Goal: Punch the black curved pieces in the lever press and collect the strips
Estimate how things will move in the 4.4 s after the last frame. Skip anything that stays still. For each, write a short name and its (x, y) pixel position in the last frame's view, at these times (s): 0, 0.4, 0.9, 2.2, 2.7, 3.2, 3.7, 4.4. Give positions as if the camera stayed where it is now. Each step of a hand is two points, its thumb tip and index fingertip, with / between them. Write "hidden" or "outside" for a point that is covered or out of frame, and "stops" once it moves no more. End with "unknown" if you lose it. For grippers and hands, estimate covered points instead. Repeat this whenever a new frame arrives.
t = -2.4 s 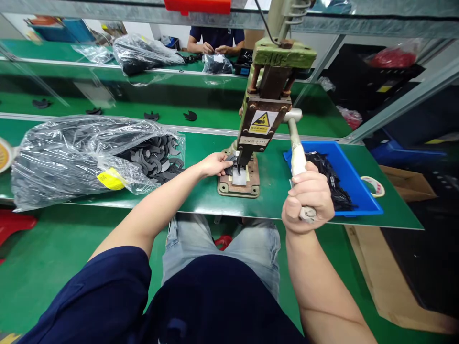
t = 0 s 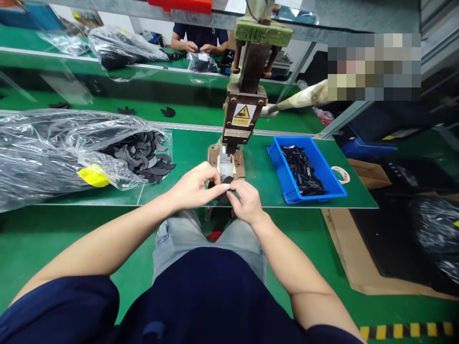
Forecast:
black curved piece with strip: (226, 186) (218, 194) hidden (205, 116) stops
thin black strip: hidden hidden hidden hidden hidden hidden (314, 170) (242, 205)
right hand: (228, 193)/(227, 191) (227, 199)/(225, 191) (258, 208)/(254, 201) (303, 183)/(308, 177) (295, 185)/(300, 181) (297, 185)/(301, 181) (308, 173)/(313, 169) (242, 208)/(239, 203)

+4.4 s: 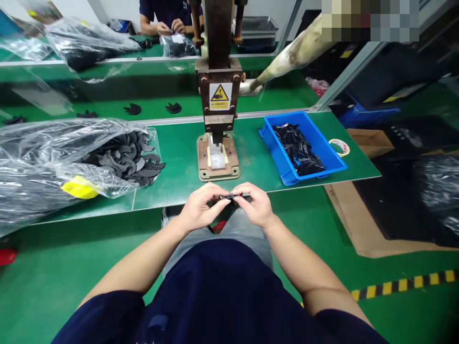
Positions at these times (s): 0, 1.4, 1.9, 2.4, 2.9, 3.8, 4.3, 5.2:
press lever with taped handle: (307, 48) (263, 133) stops
thin black strip: (231, 197) (215, 149) (215, 147) (215, 147) (215, 147) (215, 147) (215, 147) hidden
black curved piece: hidden hidden (157, 163) (160, 150) (209, 154) (215, 151) stops
black curved piece: hidden hidden hidden hidden hidden hidden (151, 155) (200, 146)
left hand: (228, 203)/(230, 196) (212, 153)/(216, 152) (157, 167)/(156, 158) (161, 150)/(160, 150) (215, 145)/(205, 150) (183, 155)/(184, 154) (150, 163)/(149, 151) (205, 149)/(199, 145)
right hand: (236, 199)/(233, 194) (257, 170)/(264, 174) (256, 166)/(261, 171) (256, 166)/(261, 171) (258, 169)/(261, 173) (257, 165)/(261, 170) stops

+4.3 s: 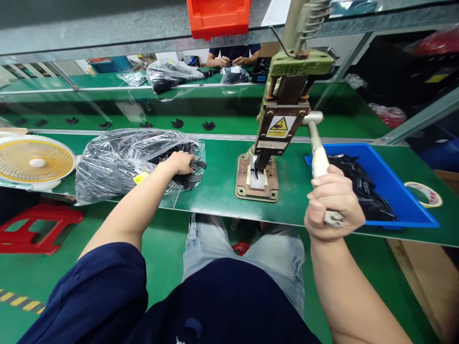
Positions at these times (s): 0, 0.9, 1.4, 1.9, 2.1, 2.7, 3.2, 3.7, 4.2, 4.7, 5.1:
press lever with taped handle: (320, 163) (320, 165) (320, 165) (319, 165) (326, 158) (406, 96) stops
black curved piece: (256, 172) (256, 172) (256, 172) (256, 172) (256, 172) (259, 191) (267, 207) (256, 207) (247, 206) hidden hidden
black curved piece: (195, 165) (242, 165) (249, 164) (248, 169) (248, 169) (249, 192) (260, 216) (262, 217) (251, 209) (235, 130) (233, 129)
left hand: (193, 172)/(194, 161) (246, 169)/(241, 164) (252, 168)/(243, 168) (255, 169)/(244, 169) (254, 169)/(245, 169) (256, 188)/(244, 188) (269, 208)/(252, 203) (259, 205)/(246, 206) (251, 195)/(241, 199) (234, 132)/(233, 136) (231, 162)/(228, 175)
right hand: (309, 201)/(313, 206) (312, 201)/(313, 207) (314, 202)/(314, 206) (313, 202)/(312, 207) (334, 193)/(329, 188) (263, 202)/(266, 190) (261, 211)/(262, 208) (260, 216)/(258, 210) (262, 218)/(261, 206) (298, 226)/(294, 219) (362, 192)/(358, 189)

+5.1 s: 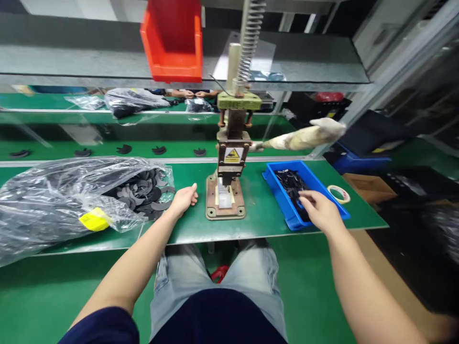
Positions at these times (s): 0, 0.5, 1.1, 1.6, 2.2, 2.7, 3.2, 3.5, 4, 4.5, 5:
press lever with taped handle: (303, 139) (303, 139) (303, 139) (303, 139) (295, 144) (264, 184) stops
thin black strip: hidden hidden (283, 213) (235, 237) (222, 191) stops
black curved piece: hidden hidden hidden hidden hidden hidden (166, 189) (174, 185) (198, 191) (198, 195) (205, 190)
left hand: (197, 184)/(195, 197) (198, 211)/(197, 219) (209, 218)/(208, 214) (232, 242)/(235, 235) (214, 192)/(218, 191) (217, 193)/(222, 193) (163, 194)/(167, 185) (174, 185)/(173, 185) (202, 193)/(199, 189) (200, 194)/(197, 189) (211, 188)/(203, 190)
right hand: (299, 198)/(297, 195) (291, 209)/(295, 204) (280, 214)/(279, 210) (237, 239)/(234, 224) (346, 149)/(301, 112) (260, 220)/(267, 224) (258, 216)/(264, 220) stops

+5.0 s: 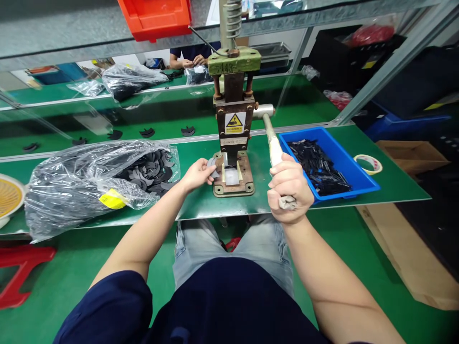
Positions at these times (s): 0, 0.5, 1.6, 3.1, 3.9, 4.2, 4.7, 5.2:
press lever with taped handle: (276, 153) (276, 154) (276, 153) (272, 153) (272, 153) (271, 152) (271, 150) (315, 84)
black curved piece: (212, 168) (226, 170) (227, 171) (229, 169) (229, 169) (229, 169) (229, 169) (220, 179)
black curved piece: hidden hidden hidden (202, 176) (217, 162) (218, 162) (218, 164) (200, 182)
left hand: (218, 166)/(210, 168) (232, 166)/(225, 163) (233, 165)/(229, 164) (202, 177)/(208, 171) (226, 165)/(220, 166) (226, 165)/(218, 167) (227, 164)/(220, 167) (216, 177)/(208, 181)
right hand: (266, 190)/(273, 195) (266, 191)/(272, 194) (267, 191)/(274, 193) (267, 187)/(273, 193) (268, 189)/(274, 193) (268, 189)/(274, 193) (271, 185)/(276, 187) (251, 174)/(253, 164)

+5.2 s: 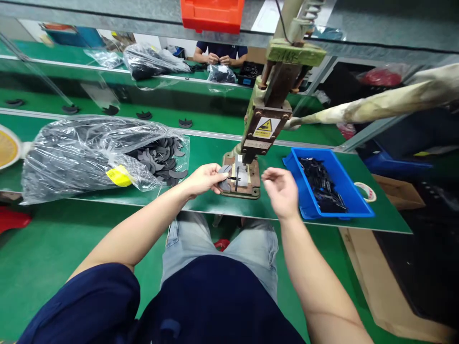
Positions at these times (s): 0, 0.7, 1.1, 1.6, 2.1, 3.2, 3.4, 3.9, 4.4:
black curved piece: (236, 179) (241, 199) (243, 203) hidden hidden hidden hidden hidden hidden
black curved piece: (227, 177) (243, 201) (247, 204) (216, 170) (222, 126) stops
thin black strip: hidden hidden hidden hidden hidden (318, 189) (280, 201) (248, 211) (246, 200)
left hand: (233, 175)/(222, 178) (241, 195)/(231, 205) (244, 196)/(229, 205) (216, 165)/(206, 172) (222, 141)/(220, 144) (217, 178)/(215, 182) (248, 205)/(249, 192) (247, 217)/(250, 210) (239, 203)/(241, 201)
right hand: (268, 179)/(272, 170) (244, 203)/(243, 196) (247, 207)/(247, 201) (262, 210)/(262, 199) (303, 211)/(298, 208) (327, 188)/(320, 188) (289, 201)/(281, 200) (258, 205)/(254, 210) (260, 200)/(253, 206)

